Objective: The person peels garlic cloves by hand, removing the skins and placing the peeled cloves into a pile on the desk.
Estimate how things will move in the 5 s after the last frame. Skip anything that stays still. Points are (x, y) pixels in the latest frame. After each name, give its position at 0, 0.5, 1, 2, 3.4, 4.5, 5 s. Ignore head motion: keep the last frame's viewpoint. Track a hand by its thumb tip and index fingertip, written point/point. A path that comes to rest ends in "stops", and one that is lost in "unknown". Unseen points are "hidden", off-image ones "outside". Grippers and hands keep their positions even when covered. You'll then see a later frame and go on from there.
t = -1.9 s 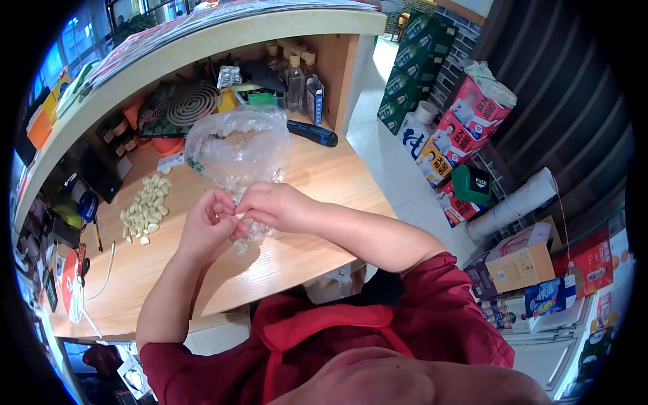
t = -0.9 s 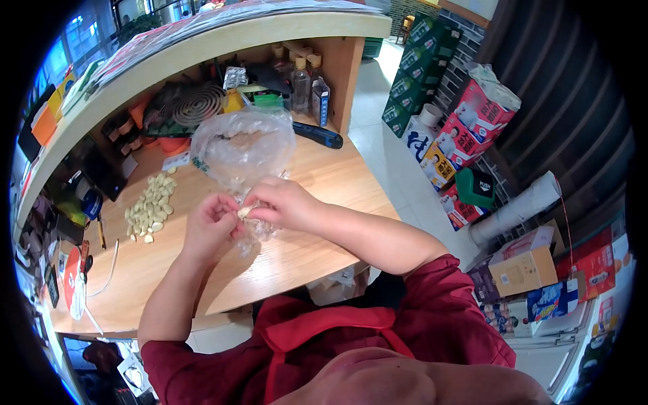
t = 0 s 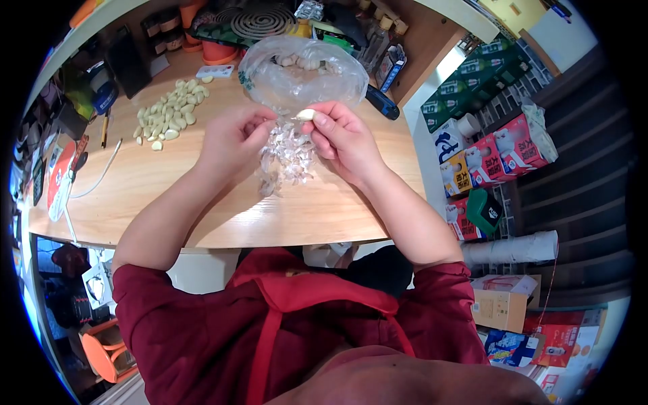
pale garlic clove: (306, 114) (290, 133) (291, 138) (294, 133) (289, 140) (290, 143) (298, 126)
left hand: (268, 129)/(269, 121) (281, 138)/(285, 137) (276, 141)/(277, 139) (280, 134)/(281, 132) (281, 138)/(280, 137) (285, 141)/(284, 134) (272, 129)/(274, 123)
right hand: (320, 116)/(309, 112) (297, 140)/(293, 129) (302, 133)/(292, 130) (304, 133)/(299, 127) (294, 148)/(294, 136) (293, 154)/(292, 140) (306, 130)/(296, 122)

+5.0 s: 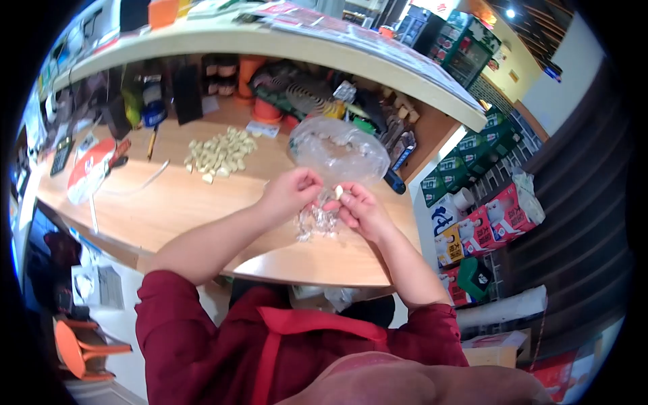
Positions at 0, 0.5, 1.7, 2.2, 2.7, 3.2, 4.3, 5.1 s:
left hand: (319, 190)/(320, 186) (311, 200)/(315, 198) (305, 191)/(317, 187) (225, 220)/(222, 202) (214, 219)/(214, 214) (208, 219)/(208, 217) stops
right hand: (345, 195)/(336, 188) (351, 180)/(347, 175) (378, 224)/(374, 211) (414, 263)/(414, 256) (416, 263)/(416, 258) (419, 266)/(418, 261) (425, 261)/(423, 260) (422, 261)/(419, 258)

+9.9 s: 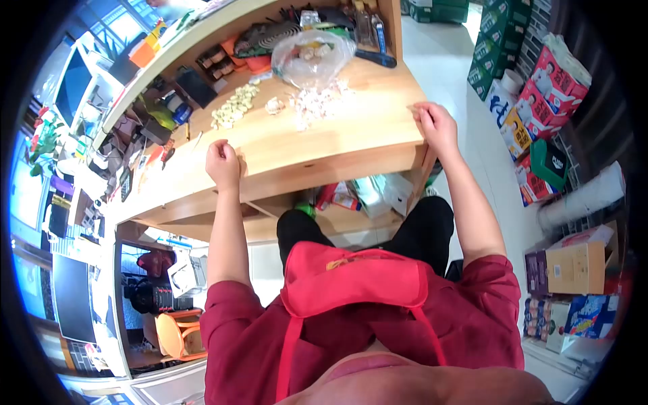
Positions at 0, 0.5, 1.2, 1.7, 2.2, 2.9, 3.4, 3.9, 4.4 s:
partial garlic bulb: (274, 105) (274, 105) (274, 105) (274, 105) (274, 105) (274, 105) (276, 91) (297, 86) (299, 93)
left hand: (225, 146)/(225, 143) (226, 145)/(225, 142) (225, 145)/(225, 143) (227, 144)/(228, 141) (229, 145)/(228, 143) (254, 124)/(253, 109) (280, 94)/(278, 85) (307, 91)/(306, 68) (307, 98)/(305, 74)
right hand: (423, 110)/(419, 107) (422, 111)/(419, 108) (422, 111)/(419, 108) (422, 110)/(418, 107) (421, 111)/(417, 106) (421, 112)/(417, 109) (398, 104)/(395, 99) (295, 80)/(302, 84) (301, 87)/(304, 92)

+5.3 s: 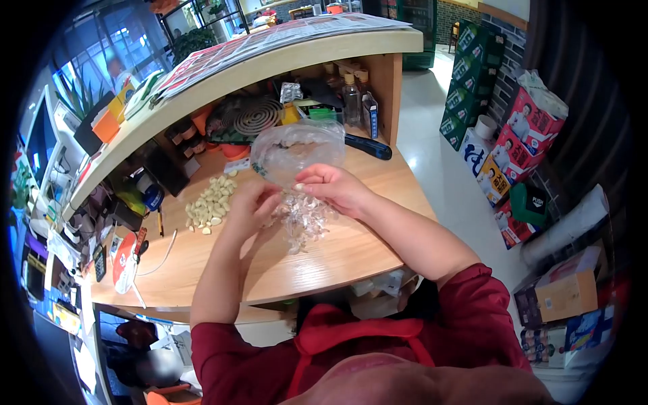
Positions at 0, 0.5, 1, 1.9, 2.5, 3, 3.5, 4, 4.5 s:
small garlic clove: (300, 187) (304, 185) (305, 188) (305, 198) (302, 198) (306, 173) (307, 177) (300, 189) (299, 190)
left hand: (280, 200)/(277, 191) (305, 185)/(302, 184) (301, 190)/(301, 190) (301, 200)/(301, 200) (300, 200)/(300, 201) (288, 195)/(289, 194) (301, 202)/(300, 201) (295, 190)/(296, 186) (294, 190)/(297, 188)
right hand: (306, 188)/(299, 179) (306, 193)/(307, 183) (313, 192)/(308, 182) (310, 201)/(308, 194) (309, 201)/(305, 193) (310, 176)/(310, 170) (311, 175)/(302, 173) (303, 191)/(304, 187) (303, 192)/(305, 188)

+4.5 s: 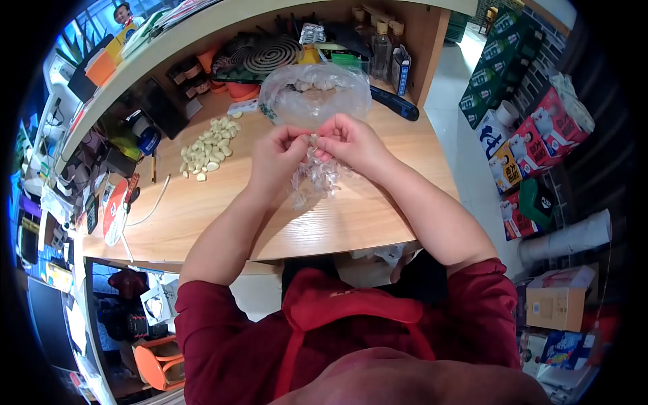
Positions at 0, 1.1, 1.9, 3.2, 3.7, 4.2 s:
left hand: (307, 137)/(310, 135) (307, 140)/(307, 132) (308, 143)/(310, 137) (316, 144)/(318, 151) (317, 145)/(321, 146) (311, 144)/(317, 139)

